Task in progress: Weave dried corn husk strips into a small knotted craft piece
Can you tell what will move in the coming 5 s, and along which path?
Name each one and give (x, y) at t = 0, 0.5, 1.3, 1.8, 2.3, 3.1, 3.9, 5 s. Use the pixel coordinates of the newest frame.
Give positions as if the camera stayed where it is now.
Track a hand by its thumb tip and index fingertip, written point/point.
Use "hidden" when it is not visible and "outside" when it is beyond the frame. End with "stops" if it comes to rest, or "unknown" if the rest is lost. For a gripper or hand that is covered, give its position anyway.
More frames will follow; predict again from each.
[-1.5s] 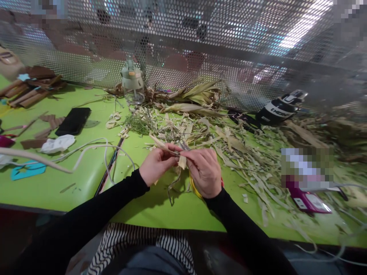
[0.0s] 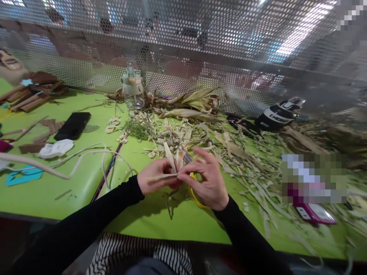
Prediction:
left hand: (188, 178)/(181, 176) (181, 171)/(179, 182) (185, 178)/(183, 177) (180, 181)/(184, 173) (186, 180)/(186, 173) (186, 178)/(185, 176) stops
right hand: (180, 174)/(185, 154) (180, 167)/(176, 163) (184, 170)/(182, 167) (186, 171)/(186, 175) (187, 170)/(187, 172) (190, 177)/(185, 177) (192, 172)/(185, 173) (186, 172)/(187, 174)

